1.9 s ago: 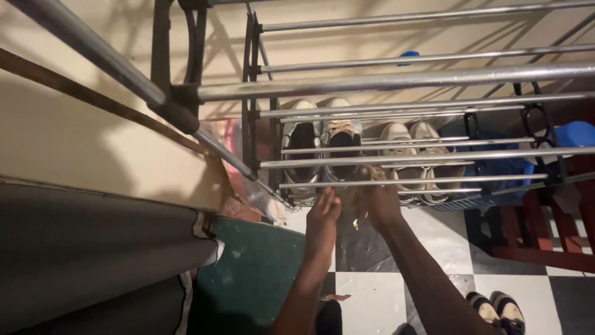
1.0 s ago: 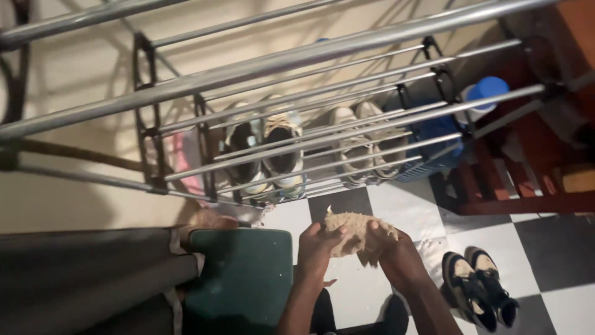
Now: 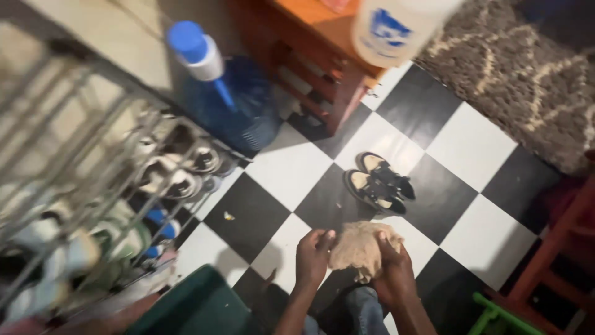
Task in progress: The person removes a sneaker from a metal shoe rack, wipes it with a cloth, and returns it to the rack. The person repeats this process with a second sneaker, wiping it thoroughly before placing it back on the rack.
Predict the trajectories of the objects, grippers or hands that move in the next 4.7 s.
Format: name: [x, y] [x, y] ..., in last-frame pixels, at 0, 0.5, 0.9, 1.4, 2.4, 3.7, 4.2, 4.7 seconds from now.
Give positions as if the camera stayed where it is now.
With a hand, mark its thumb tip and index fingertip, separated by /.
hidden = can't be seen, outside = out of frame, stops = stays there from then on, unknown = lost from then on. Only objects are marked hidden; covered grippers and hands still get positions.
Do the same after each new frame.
beige cloth: [361, 248] [435, 232] [420, 223] [396, 250] [173, 329] outside outside outside
navy and cream sneaker: [373, 193] [373, 193] [355, 193] [336, 254] outside outside outside outside
left hand: [332, 230]/[333, 236] [363, 219]/[365, 228] [346, 211]/[347, 215] [321, 273]/[318, 266] outside outside outside outside/[135, 333]
right hand: [383, 235]/[373, 230] [437, 226]/[428, 221] [425, 226]/[421, 217] [378, 265]/[394, 252] outside outside outside outside

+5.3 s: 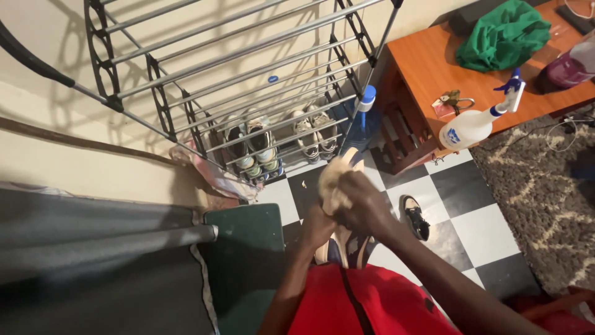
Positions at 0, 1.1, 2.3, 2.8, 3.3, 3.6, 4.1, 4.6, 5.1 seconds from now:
beige cloth: [334, 182] [353, 168] [352, 156] [341, 139] [334, 146] [321, 183] [339, 150] [327, 197] [338, 167]
navy and cream sneaker: [344, 228] [342, 218] [337, 210] [319, 209] [313, 213] [303, 201] [314, 208] [308, 206] [313, 214]
left hand: [350, 212]/[337, 202] [331, 199]/[333, 201] [304, 185]/[341, 187] [297, 196]/[332, 196] [310, 201]/[328, 203] [302, 205]/[322, 203] [309, 209]/[329, 209] [305, 206]/[323, 205] [313, 203]/[331, 205]
right hand: [333, 208]/[330, 183] [348, 181]/[353, 155] [355, 173]/[348, 163] [342, 150]/[333, 133] [336, 161]/[329, 138] [332, 202]/[318, 181] [356, 165]/[340, 143] [341, 211]/[318, 202] [344, 180]/[337, 162]

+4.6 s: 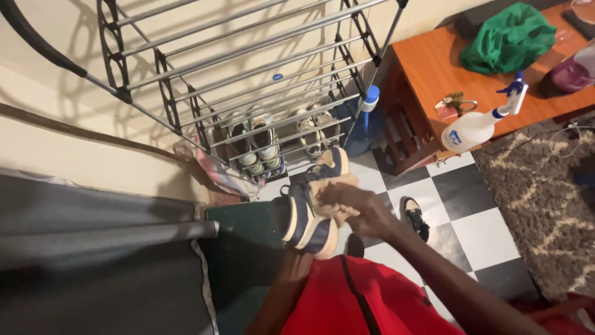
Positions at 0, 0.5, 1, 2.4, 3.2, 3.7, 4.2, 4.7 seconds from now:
beige cloth: [333, 197] [344, 168] [334, 196] [361, 172] [363, 171] [382, 159] [366, 151] [322, 186]
navy and cream sneaker: [313, 207] [318, 215] [301, 201] [323, 207] [333, 209] [348, 196] [337, 186] [312, 183]
left hand: [310, 207]/[328, 207] [318, 204]/[336, 206] [304, 194]/[326, 189] [320, 196]/[346, 202] [319, 199]/[336, 201] [332, 193]/[335, 208] [321, 188]/[335, 180] [310, 188]/[326, 182]
right hand: [346, 212]/[323, 202] [349, 181]/[343, 164] [342, 209]/[331, 186] [355, 178]/[352, 161] [354, 175]/[339, 175] [364, 161]/[364, 146] [364, 155]/[368, 134] [327, 206]/[327, 173]

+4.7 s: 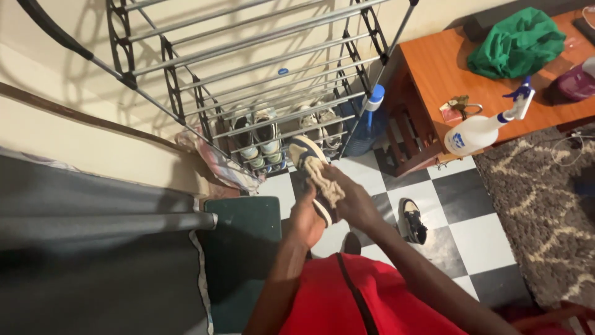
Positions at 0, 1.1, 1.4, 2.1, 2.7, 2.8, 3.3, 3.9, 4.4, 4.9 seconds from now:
beige cloth: [323, 181] [327, 198] [338, 154] [341, 178] [334, 200] [345, 185] [376, 193] [348, 181] [336, 162] [334, 193]
navy and cream sneaker: [313, 177] [308, 170] [325, 177] [311, 165] [307, 162] [308, 162] [310, 172] [318, 189] [310, 167] [303, 186]
left hand: [311, 182]/[327, 177] [307, 179]/[333, 179] [324, 182]/[341, 177] [314, 178]/[332, 169] [305, 169]/[329, 170] [310, 172]/[328, 172] [289, 174]/[306, 163] [332, 187]/[326, 180] [334, 185]/[325, 179] [315, 186]/[315, 179]
right hand: [327, 201]/[328, 168] [331, 210]/[330, 186] [343, 161]/[341, 143] [344, 186]/[344, 166] [337, 212]/[337, 189] [342, 201]/[349, 182] [376, 192]/[368, 189] [352, 185]/[351, 167] [337, 171]/[339, 154] [332, 200]/[337, 177]

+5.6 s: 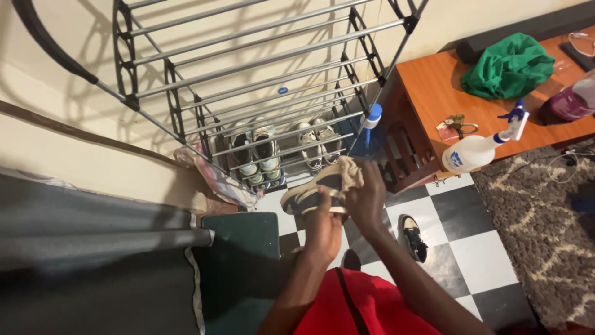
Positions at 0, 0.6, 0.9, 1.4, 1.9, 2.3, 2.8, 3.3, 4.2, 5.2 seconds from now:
beige cloth: [350, 174] [351, 159] [337, 206] [378, 186] [369, 225] [358, 223] [363, 176] [336, 184] [338, 200] [335, 167]
navy and cream sneaker: [314, 193] [315, 194] [302, 185] [341, 201] [338, 219] [329, 213] [321, 209] [321, 218] [318, 208] [337, 225]
left hand: [320, 191]/[327, 185] [325, 192]/[344, 189] [298, 184]/[319, 179] [307, 185]/[325, 185] [293, 177]/[319, 176] [332, 199]/[324, 188] [304, 182]/[306, 181] [313, 181]/[313, 175] [311, 178]/[312, 170] [313, 181]/[336, 177]
right hand: [351, 183]/[349, 160] [354, 171]/[357, 151] [337, 210]/[337, 199] [376, 181]/[363, 170] [354, 194]/[336, 194] [348, 185]/[334, 187] [363, 164]/[358, 159] [335, 196]/[338, 170] [336, 207]/[336, 184] [335, 173]/[341, 157]

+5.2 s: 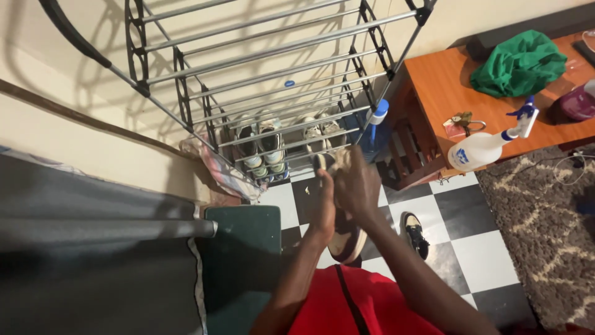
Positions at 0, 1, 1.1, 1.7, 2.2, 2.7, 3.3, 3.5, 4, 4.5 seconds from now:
beige cloth: [342, 160] [339, 203] [338, 206] [328, 209] [328, 183] [360, 217] [364, 207] [386, 196] [392, 196] [400, 182]
navy and cream sneaker: [341, 219] [321, 199] [322, 201] [322, 194] [326, 204] [311, 185] [317, 185] [334, 186] [337, 193] [343, 197]
left hand: [320, 174]/[342, 171] [301, 171]/[321, 162] [296, 171]/[314, 162] [297, 174]/[325, 176] [305, 181]/[333, 181] [275, 171]/[294, 162] [282, 171]/[299, 159] [306, 182]/[310, 175] [317, 199]/[313, 187] [294, 192]/[327, 191]
right hand: [342, 167]/[348, 150] [343, 208]/[342, 188] [338, 212]/[338, 191] [328, 216]/[326, 194] [323, 204]/[326, 185] [356, 210]/[353, 200] [344, 215]/[350, 201] [366, 207]/[371, 191] [371, 207]/[371, 191] [383, 197]/[381, 179]

